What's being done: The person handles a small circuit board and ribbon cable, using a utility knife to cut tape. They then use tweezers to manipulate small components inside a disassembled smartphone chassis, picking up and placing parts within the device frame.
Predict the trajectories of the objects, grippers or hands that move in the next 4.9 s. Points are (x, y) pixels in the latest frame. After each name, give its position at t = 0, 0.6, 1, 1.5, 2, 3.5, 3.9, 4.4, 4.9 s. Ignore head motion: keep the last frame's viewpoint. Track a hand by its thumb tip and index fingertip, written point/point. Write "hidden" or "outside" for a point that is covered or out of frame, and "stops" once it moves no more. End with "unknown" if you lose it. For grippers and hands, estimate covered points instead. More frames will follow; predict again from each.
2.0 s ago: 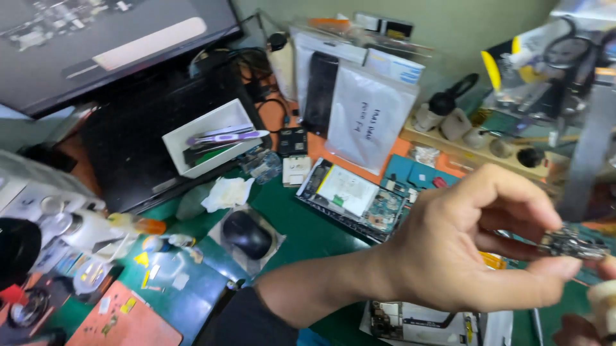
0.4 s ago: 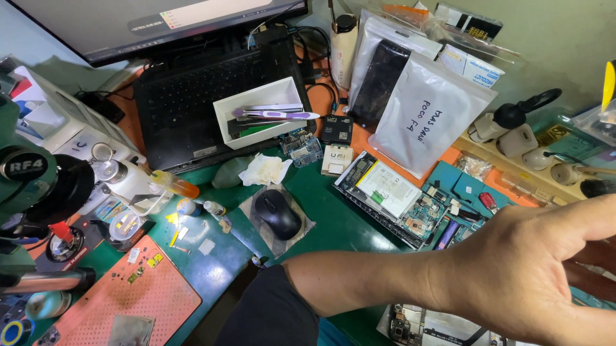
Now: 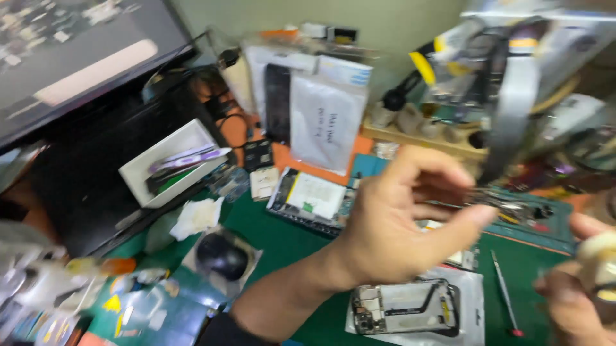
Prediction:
small circuit board with black ribbon cable: (493, 202) (486, 188) (489, 192) (502, 211) (496, 216) (485, 220) (488, 218) (489, 220) (492, 222)
cream and black folding magnifier loupe: (599, 274) outside outside (595, 202) (609, 197) (583, 214) (584, 213) (589, 212) (595, 215)
left hand: (484, 217)/(463, 181) (483, 206)/(451, 163) (487, 213)/(455, 164) (481, 214)/(494, 214) (476, 215)/(491, 216) (491, 233)/(497, 162) (494, 233)/(488, 143) (491, 239)/(506, 209) (496, 249)/(506, 211)
right hand: (557, 279)/(577, 221) (579, 241)/outside (592, 246)/outside (536, 218)/(556, 203) (533, 222)/(561, 198) (515, 226)/(556, 206) (518, 225)/(559, 204) (525, 225)/(561, 204) (532, 225)/(567, 205)

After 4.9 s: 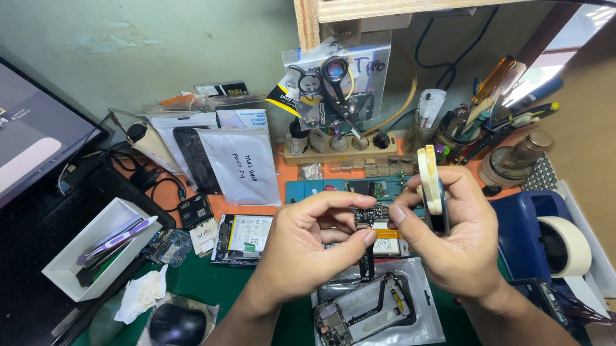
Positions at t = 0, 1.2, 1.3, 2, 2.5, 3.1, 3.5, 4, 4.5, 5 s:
small circuit board with black ribbon cable: (368, 216) (370, 228) (380, 227) (373, 226) (372, 228) (377, 229) (358, 212) (356, 275) outside outside
cream and black folding magnifier loupe: (432, 187) (457, 282) (464, 284) (474, 286) (476, 288) (470, 297) (533, 234) (499, 238) (453, 287) (450, 281)
left hand: (373, 238)/(373, 204) (366, 239)/(360, 212) (365, 233)/(359, 214) (357, 234)/(356, 209) (356, 236)/(356, 210) (365, 242)/(362, 211) (358, 229)/(358, 193) (342, 275)/(348, 276) outside outside
right hand: (396, 209)/(415, 186) (419, 292)/(436, 240) (426, 297)/(438, 242) (423, 292)/(440, 242) (424, 292)/(441, 243) (422, 300)/(437, 244) (487, 259)/(493, 212) (480, 262)/(485, 224) (439, 297)/(453, 283) (433, 298)/(448, 281)

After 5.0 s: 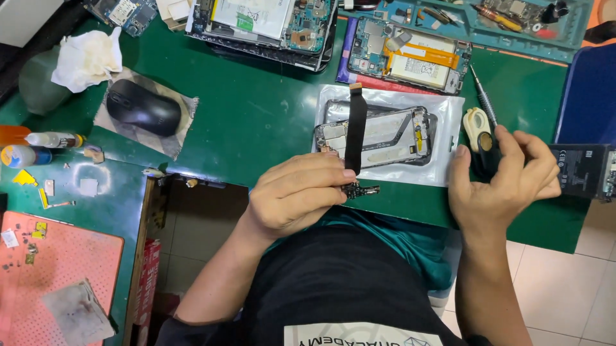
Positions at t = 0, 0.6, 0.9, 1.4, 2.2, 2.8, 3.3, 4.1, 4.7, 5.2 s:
small circuit board with black ribbon cable: (356, 190) (352, 166) (350, 164) (347, 164) (351, 167) (355, 166) (350, 169) (346, 162) (335, 155) (335, 154)
disassembled smartphone chassis: (372, 140) (372, 136) (380, 133) (402, 130) (398, 132) (402, 131) stops
left hand: (342, 195)/(344, 195) (337, 171)/(340, 174) (337, 170)/(339, 170) (337, 166)/(338, 170) (343, 169)/(341, 172) (346, 167)/(345, 174) (339, 173)/(341, 176) (333, 169)/(343, 171) (325, 164)/(332, 160) (326, 164)/(332, 158)
right hand: (466, 148)/(498, 133) (371, 164)/(391, 123) (376, 156)/(400, 121) (374, 160)/(414, 122) (383, 162)/(435, 122) (402, 171)/(442, 142) outside unknown

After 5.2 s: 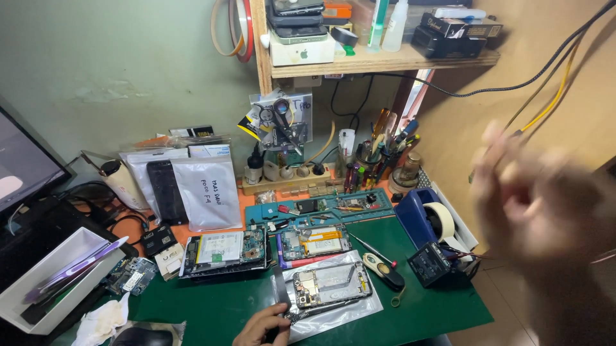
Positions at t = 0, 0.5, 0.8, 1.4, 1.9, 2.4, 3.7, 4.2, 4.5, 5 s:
small circuit board with black ribbon cable: (292, 315) (277, 321) outside (272, 343) (300, 314) (315, 313) (346, 308) (344, 322) (345, 323) (288, 304)
left hand: (289, 327)/(290, 319) (287, 334)/(268, 320) outside/(213, 344) outside/(259, 325) (315, 338)/(284, 305) (310, 343)/(273, 299) (340, 326)/(342, 328) (334, 341)/outside outside (284, 319)/(285, 322)
right hand: (482, 152)/(492, 129) outside outside outside/(307, 343) (324, 334)/(328, 340) (328, 340)/(324, 328) (361, 343)/(367, 335) outside outside (372, 323)/(373, 320)

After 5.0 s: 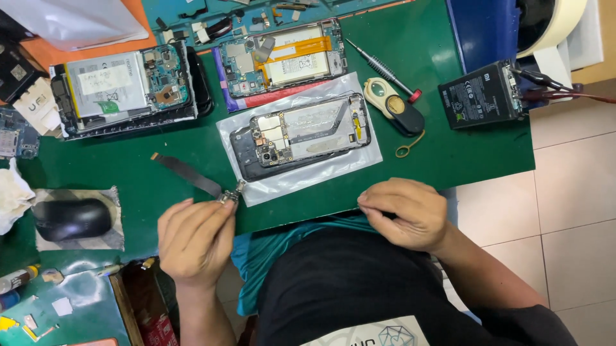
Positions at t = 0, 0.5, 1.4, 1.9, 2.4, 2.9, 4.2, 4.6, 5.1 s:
metal tweezers: hidden hidden hidden hidden hidden (423, 188) (429, 141) (429, 138) (427, 133)
left hand: (234, 202)/(233, 209) (267, 176)/(252, 156) (215, 193)/(192, 159) (200, 209)/(181, 180) (211, 194)/(193, 172) (306, 170)/(277, 133) (333, 161)/(312, 111) stops
right hand: (360, 206)/(361, 203) (360, 179)/(359, 175) (159, 301)/(144, 304) outside outside (391, 189)/(395, 177) (392, 138)/(400, 135) (393, 135)/(400, 132) (396, 129)/(398, 130)

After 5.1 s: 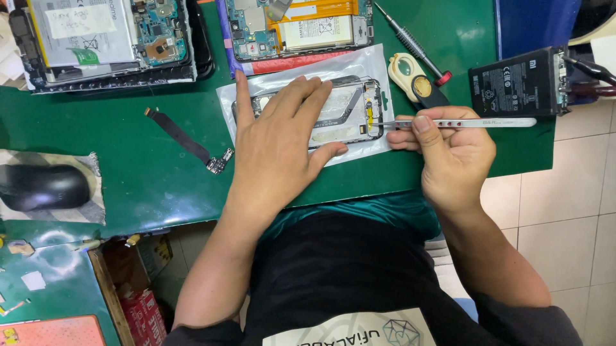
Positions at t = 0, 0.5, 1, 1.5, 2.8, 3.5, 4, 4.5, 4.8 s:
small circuit board with black ribbon cable: (218, 163) (218, 163) (218, 163) (218, 163) (218, 163) (218, 163) (218, 163) (216, 146) (203, 139)
metal tweezers: (454, 123) (457, 126) (463, 132) (476, 174) (411, 132) (454, 189) (379, 200) (369, 184) (371, 177)
small yellow tape strip: (370, 116) (370, 112) (380, 107) (384, 138) hidden hidden hidden hidden hidden
left hand: (347, 147)/(327, 85) (346, 147)/(328, 85) (348, 147)/(329, 85) (354, 158)/(336, 87) outside (50, 252)/(42, 258) (247, 163)/(214, 133) (198, 143)/(180, 121) (183, 141)/(170, 116)
right hand: (421, 115)/(422, 116) (425, 113)/(422, 112) (431, 117)/(429, 112) (448, 173)/(445, 161) (429, 138)/(416, 117) (425, 179)/(429, 164) (397, 182)/(389, 177) (384, 174)/(379, 170) (387, 161)/(382, 158)

